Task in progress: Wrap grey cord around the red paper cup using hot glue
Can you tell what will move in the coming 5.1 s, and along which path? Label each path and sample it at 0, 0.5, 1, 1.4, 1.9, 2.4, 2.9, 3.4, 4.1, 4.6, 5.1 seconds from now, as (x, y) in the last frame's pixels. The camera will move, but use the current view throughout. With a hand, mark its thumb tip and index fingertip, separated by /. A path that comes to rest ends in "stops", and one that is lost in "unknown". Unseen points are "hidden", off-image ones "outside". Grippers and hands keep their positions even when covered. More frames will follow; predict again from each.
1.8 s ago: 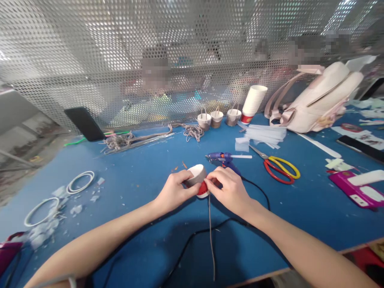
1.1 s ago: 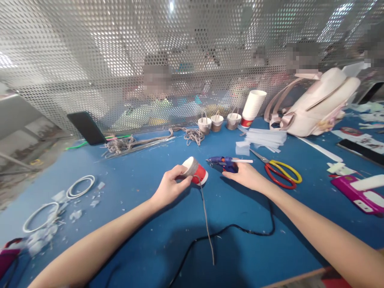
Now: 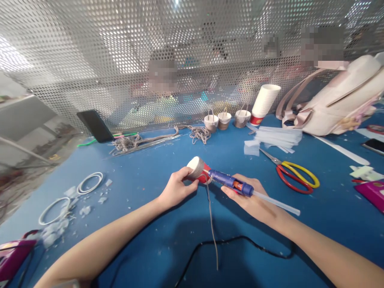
red paper cup partly wrapped in cord: (200, 170) (208, 182) (203, 176) (201, 168) (201, 167) (200, 168) (200, 169) (200, 169) (201, 172) stops
blue hot glue gun: (232, 183) (225, 176) (225, 191) (237, 181) (227, 192) (227, 193) (228, 193) (228, 194) (235, 183) (233, 186) (237, 181)
left hand: (196, 181)/(197, 180) (207, 189)/(208, 186) (207, 187)/(209, 184) (198, 179)/(199, 175) (197, 180)/(201, 176) (196, 181)/(201, 177) (195, 180)/(200, 177) (194, 181)/(198, 179) (193, 181)/(195, 180) stops
right hand: (223, 188)/(228, 190) (218, 184)/(220, 179) (214, 199)/(218, 196) (226, 185)/(230, 190) (219, 195)/(225, 199) (221, 195)/(225, 196) (222, 197)/(226, 198) (222, 195)/(227, 198) (226, 187)/(241, 198) (225, 189)/(239, 199) (228, 186)/(240, 196)

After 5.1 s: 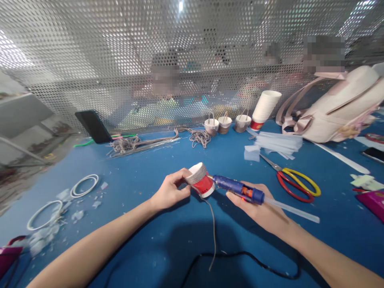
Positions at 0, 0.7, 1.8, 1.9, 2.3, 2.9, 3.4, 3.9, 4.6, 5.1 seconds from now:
blue hot glue gun: (238, 189) (241, 183) (227, 157) stops
strand of grey cord: (214, 229) (214, 230) (214, 227) (214, 229) (213, 227) (212, 225) (225, 224) stops
left hand: (191, 188)/(194, 185) (189, 189)/(192, 186) (194, 184)/(198, 182) (195, 185)/(198, 184) (195, 186)/(198, 186) (195, 186)/(197, 187) (196, 189)/(198, 190) (197, 191)/(198, 191) (199, 190)/(196, 194) (195, 189)/(192, 195)
right hand: (229, 193)/(242, 204) (232, 189)/(236, 200) (218, 186)/(218, 187) (204, 190)/(209, 189) (208, 181)/(210, 191) (208, 185)/(206, 188) (207, 187)/(208, 191) stops

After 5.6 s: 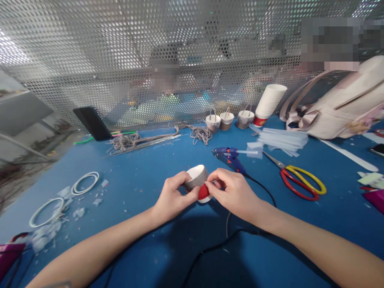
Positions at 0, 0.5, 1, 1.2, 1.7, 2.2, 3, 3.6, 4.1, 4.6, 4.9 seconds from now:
strand of grey cord: (227, 222) (227, 221) (227, 220) (228, 217) (228, 217) (229, 216) stops
left hand: (197, 187)/(192, 194) (196, 187)/(191, 195) (197, 190)/(194, 198) (197, 189)/(192, 199) (196, 189)/(190, 200) (196, 188)/(191, 199) (197, 188)/(196, 196) (198, 189)/(204, 195) (196, 184)/(194, 189) (196, 184)/(196, 187) (199, 185)/(198, 191)
right hand: (211, 184)/(211, 189) (211, 184)/(210, 187) (210, 183)/(208, 187) (211, 182)/(209, 186) (210, 181)/(208, 186) (209, 181)/(208, 186) (209, 181)/(209, 184) (209, 180)/(209, 184) (204, 181)/(204, 184) (202, 181)/(202, 182) (208, 182)/(208, 187)

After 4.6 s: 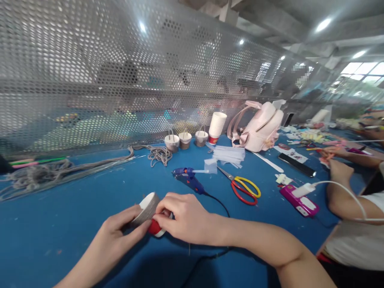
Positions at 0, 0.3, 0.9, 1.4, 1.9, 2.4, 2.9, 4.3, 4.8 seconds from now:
red paper cup partly wrapped in cord: (151, 213) (155, 213) (155, 217) (152, 211) (152, 206) (154, 204) (151, 201) (150, 203) (150, 204)
blue hot glue gun: (187, 176) (187, 176) (187, 176) (187, 176) (187, 176) (187, 178) (184, 194) (177, 211) (179, 208)
strand of grey cord: (190, 248) (189, 249) (189, 248) (188, 249) (159, 257) (160, 252) stops
left hand: (151, 221)/(152, 225) (154, 222)/(154, 229) (154, 227)/(155, 233) (155, 221)/(154, 226) (149, 217)/(147, 222) (152, 216)/(150, 222) (148, 214)/(147, 219) (147, 216)/(150, 217) (146, 217)/(148, 219)
right hand: (158, 215)/(158, 217) (165, 215)/(164, 221) (169, 212)/(168, 220) (166, 215)/(165, 222) (191, 285)/(183, 281) (191, 185)/(192, 181) (183, 204)/(190, 206) (179, 219)/(186, 222) (180, 215)/(191, 220)

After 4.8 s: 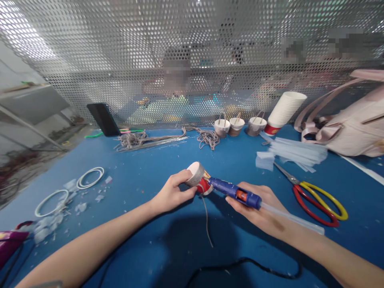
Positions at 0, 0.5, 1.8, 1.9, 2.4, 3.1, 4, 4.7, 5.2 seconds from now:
blue hot glue gun: (235, 192) (237, 190) (231, 200) (234, 196) (246, 165) (234, 165) stops
strand of grey cord: (207, 220) (207, 220) (207, 220) (207, 220) (208, 220) (207, 218) (206, 212) (207, 220) (212, 220)
right hand: (229, 198)/(239, 205) (229, 197)/(243, 206) (226, 206)/(237, 213) (228, 201)/(239, 210) (239, 171)/(241, 186) (244, 185)/(247, 187) (217, 267)/(223, 275) (213, 187)/(213, 196) (212, 195)/(212, 192)

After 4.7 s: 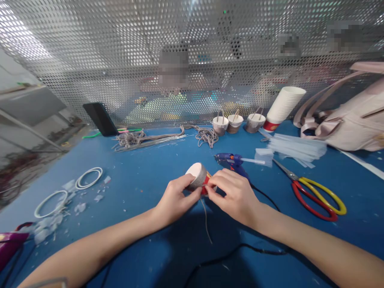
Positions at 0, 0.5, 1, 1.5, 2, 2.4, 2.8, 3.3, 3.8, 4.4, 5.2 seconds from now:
red paper cup partly wrapped in cord: (199, 177) (198, 178) (201, 184) (202, 189) (203, 188) (202, 188) (202, 187) (203, 187) (205, 185) (204, 188) (203, 190)
strand of grey cord: (206, 218) (211, 218) (212, 217) (213, 217) (214, 217) (215, 215) (217, 213) (218, 212) (218, 210) (218, 213) (220, 213)
left hand: (200, 188)/(199, 193) (198, 188)/(201, 190) (202, 192)/(205, 193) (199, 193)/(199, 197) (200, 192)/(198, 198) (201, 192)/(200, 198) (200, 192)/(201, 195) (200, 191)/(203, 195) (201, 192)/(201, 195) (200, 184)/(193, 200) (198, 184)/(190, 200)
right hand: (211, 185)/(211, 193) (210, 192)/(210, 190) (211, 188)/(210, 193) (209, 187)/(211, 193) (209, 187)/(211, 193) (210, 185)/(212, 191) (212, 184)/(212, 189) (212, 182)/(213, 187) (212, 183)/(213, 188) (210, 188)/(211, 194) (210, 188)/(211, 193)

